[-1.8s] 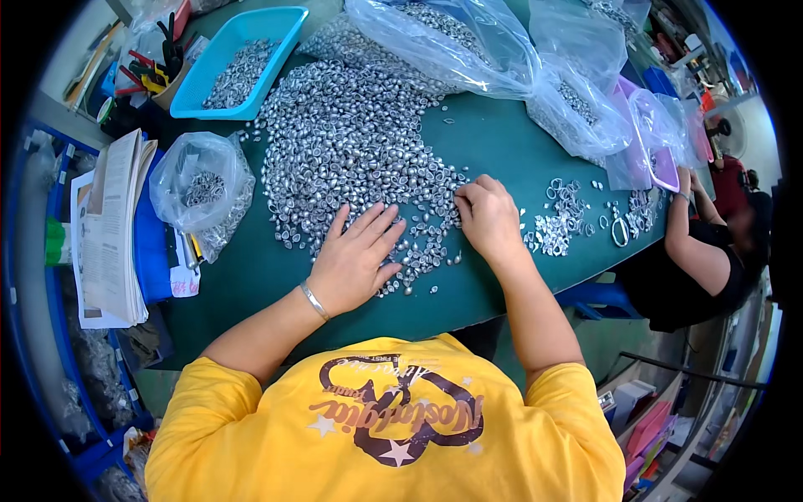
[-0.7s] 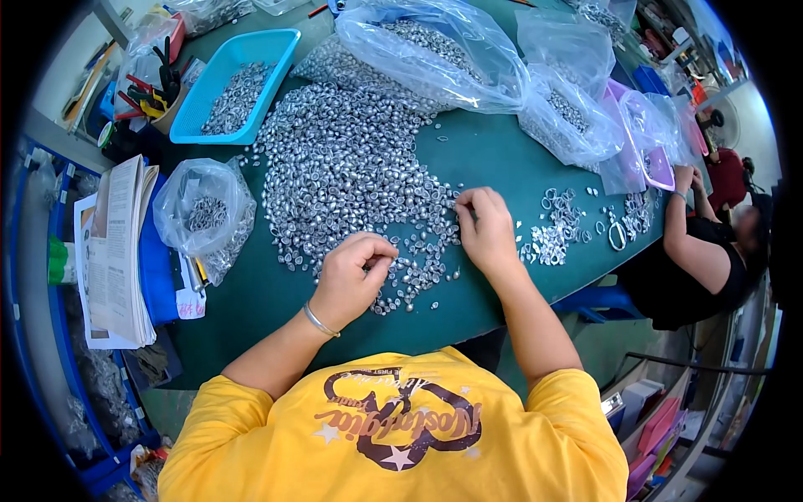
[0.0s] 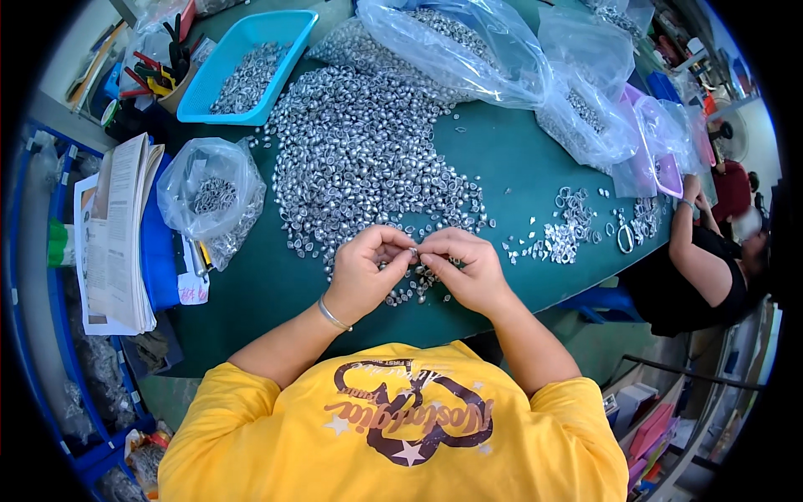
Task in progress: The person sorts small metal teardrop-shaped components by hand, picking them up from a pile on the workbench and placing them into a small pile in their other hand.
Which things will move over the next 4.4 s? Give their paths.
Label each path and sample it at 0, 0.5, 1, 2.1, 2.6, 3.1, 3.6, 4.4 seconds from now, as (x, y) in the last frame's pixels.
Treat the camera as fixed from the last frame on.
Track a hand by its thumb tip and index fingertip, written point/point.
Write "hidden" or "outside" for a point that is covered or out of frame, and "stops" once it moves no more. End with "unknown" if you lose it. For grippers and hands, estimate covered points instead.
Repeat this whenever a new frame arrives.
left hand: (405, 253)/(408, 242) (391, 247)/(398, 243) (389, 239)/(395, 231) (368, 225)/(369, 214) (366, 236)/(374, 234) (382, 224)/(411, 238) (385, 231)/(396, 239) (378, 235)/(386, 225)
right hand: (429, 258)/(425, 252) (463, 192)/(463, 186) (484, 183)/(478, 174) (447, 171)/(441, 165) (453, 197)/(451, 192) (428, 202)/(426, 195) (438, 194)/(443, 188) (455, 156)/(453, 151)

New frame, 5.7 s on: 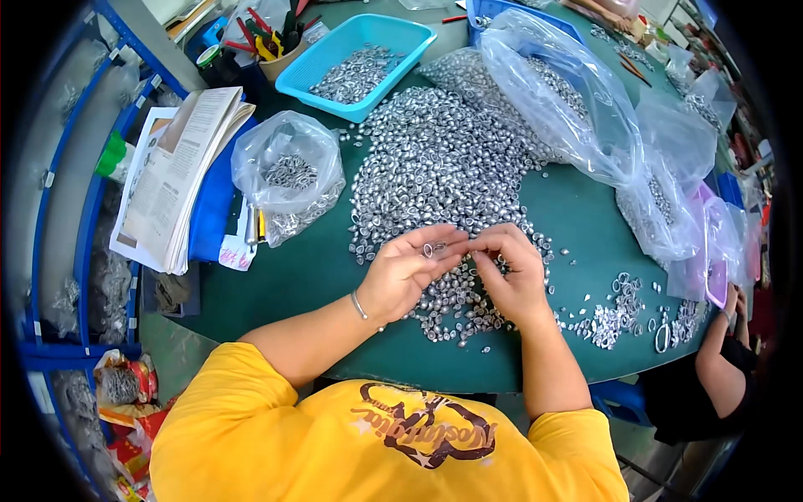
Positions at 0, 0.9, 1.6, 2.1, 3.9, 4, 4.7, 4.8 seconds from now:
open metal teardrop component: (430, 250) (444, 261) (447, 258) (452, 260) hidden hidden hidden hidden
silver teardrop component: hidden (480, 242) (493, 237) hidden hidden hidden (532, 332) (534, 331)
left hand: (435, 259)/(454, 227) (452, 267)/(463, 228) (436, 265)/(459, 226) (444, 261)/(461, 229) (294, 420)/(296, 415) (294, 420)/(296, 414) (295, 414)/(297, 411) (298, 413)/(300, 408)
right hand: (479, 253)/(478, 245) (481, 246)/(479, 237) (497, 237)/(488, 220) (466, 256)/(465, 243) (584, 352)/(585, 345) (577, 346)/(579, 338) (536, 331)/(532, 323) (540, 329)/(533, 322)

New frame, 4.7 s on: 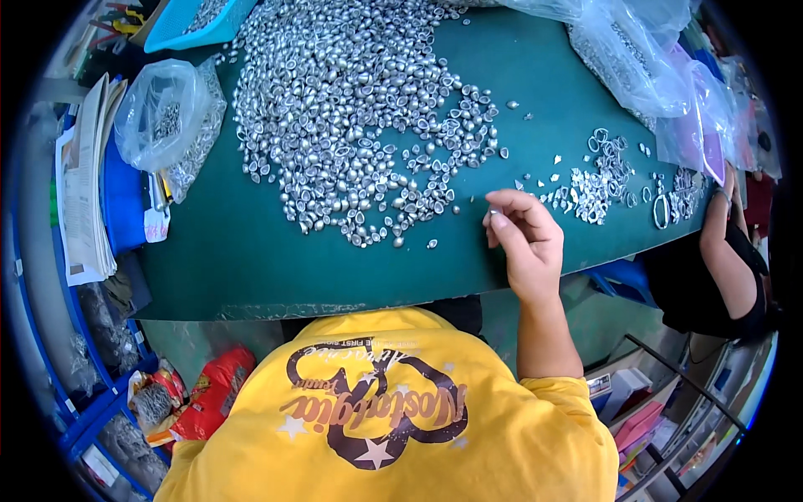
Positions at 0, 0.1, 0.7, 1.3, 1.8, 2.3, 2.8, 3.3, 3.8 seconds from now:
silver teardrop component: (493, 215) (496, 213) (437, 264) hidden hidden hidden hidden hidden hidden
silver teardrop component: hidden hidden hidden hidden hidden (417, 187) (397, 176) (397, 179) hidden
left hand: (275, 367)/(277, 362) (276, 364)/(278, 359) (431, 279)/(438, 260) (423, 218)/(427, 211) (424, 203)/(424, 198) (409, 194)/(410, 186) (385, 181)/(386, 174) (385, 176)/(396, 178) (329, 169)/(331, 155)
right hand: (498, 213)/(490, 203) (504, 210)/(492, 202) (455, 249)/(443, 239) (463, 206)/(463, 197) (506, 203)/(502, 204) (464, 168)/(463, 160) (433, 156)/(436, 149) (445, 171)/(443, 159) (447, 170)/(446, 160)

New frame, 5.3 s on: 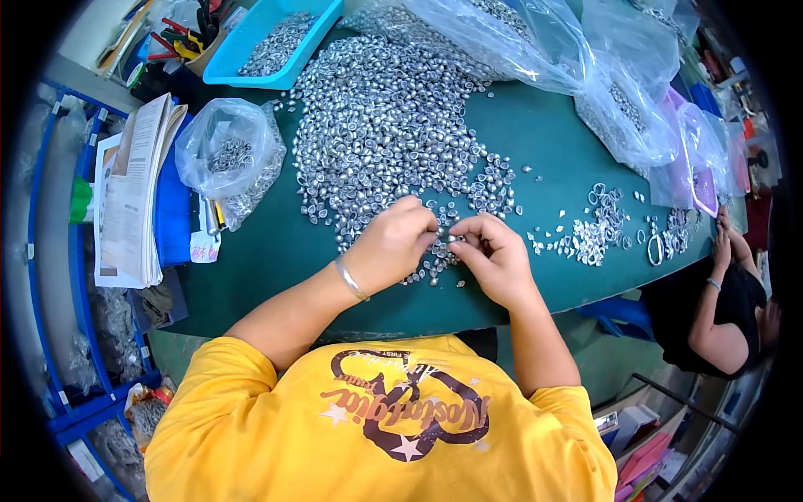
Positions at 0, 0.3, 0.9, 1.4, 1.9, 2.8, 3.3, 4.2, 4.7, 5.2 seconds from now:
silver teardrop component: (453, 238) (472, 245) hidden hidden hidden hidden hidden hidden hidden hidden
left hand: (430, 236)/(432, 229) (427, 242)/(435, 235) (419, 243)/(421, 234) (393, 209)/(400, 212) (403, 231)/(405, 226) (412, 226)/(421, 227) (418, 240)/(421, 231) (426, 245)/(432, 244) (416, 260)/(424, 262) (372, 218)/(378, 210)
right hand: (455, 245)/(456, 234) (483, 244)/(469, 234) (454, 234)/(449, 229) (468, 216)/(461, 220) (449, 203)/(444, 198) (471, 221)/(458, 215) (432, 241)/(432, 235) (434, 261)/(434, 252) (432, 276)/(428, 269) (424, 184)/(423, 181)

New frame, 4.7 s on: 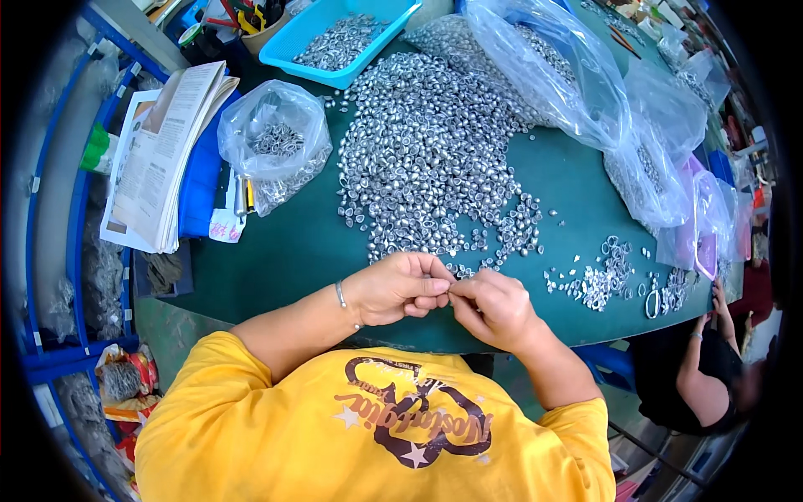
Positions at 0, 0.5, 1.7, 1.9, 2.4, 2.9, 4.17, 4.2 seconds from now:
left hand: (445, 279)/(451, 282) (412, 232)/(418, 225) (381, 212)/(392, 216) (373, 208)/(394, 214) (360, 188)/(380, 187) (436, 237)/(446, 233) (397, 211)/(400, 205) (404, 219)/(409, 214)
right hand: (457, 296)/(457, 289) (466, 210)/(464, 206) (456, 253)/(453, 246) (429, 238)/(431, 233) (447, 194)/(447, 193) (415, 212)/(405, 238) (511, 191)/(505, 186) (495, 224)/(490, 216)

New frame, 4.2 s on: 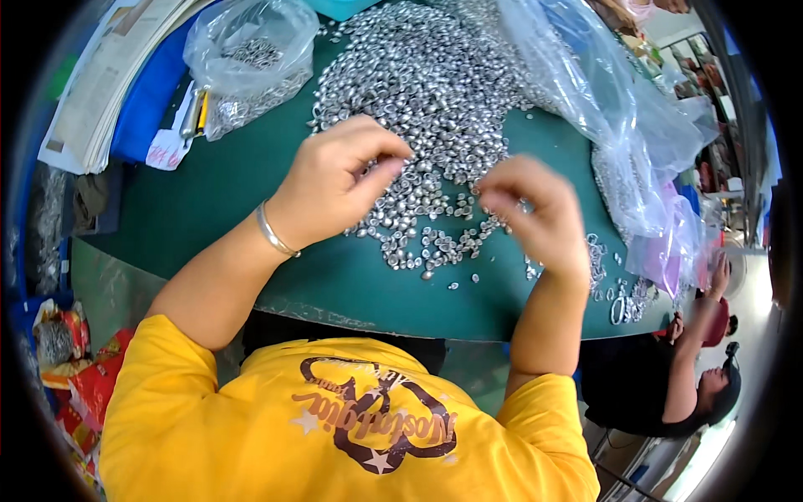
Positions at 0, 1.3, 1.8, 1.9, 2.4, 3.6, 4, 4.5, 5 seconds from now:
silver teardrop component: hidden (449, 205) (448, 216) (464, 213) hidden hidden hidden hidden hidden
silver teardrop component: hidden hidden hidden hidden hidden (402, 193) (407, 185) (404, 169) (410, 177)
silver teardrop component: hidden hidden hidden hidden hidden hidden (459, 199) (489, 189) (519, 180)
left hand: (393, 162)/(401, 157) (419, 199)/(424, 195) (421, 203)/(427, 193) (419, 201)/(425, 186) (382, 157)/(393, 151) (396, 192)/(400, 186) (398, 184)/(403, 182) (395, 166)/(407, 157) (395, 172)/(410, 162)
right hand: (498, 189)/(494, 180) (454, 213)/(456, 200) (451, 219)/(450, 203) (468, 216)/(467, 201) (439, 232)/(430, 221) (437, 216)/(438, 209) (466, 194)/(456, 179) (474, 177)/(463, 173) (531, 174)/(524, 167)

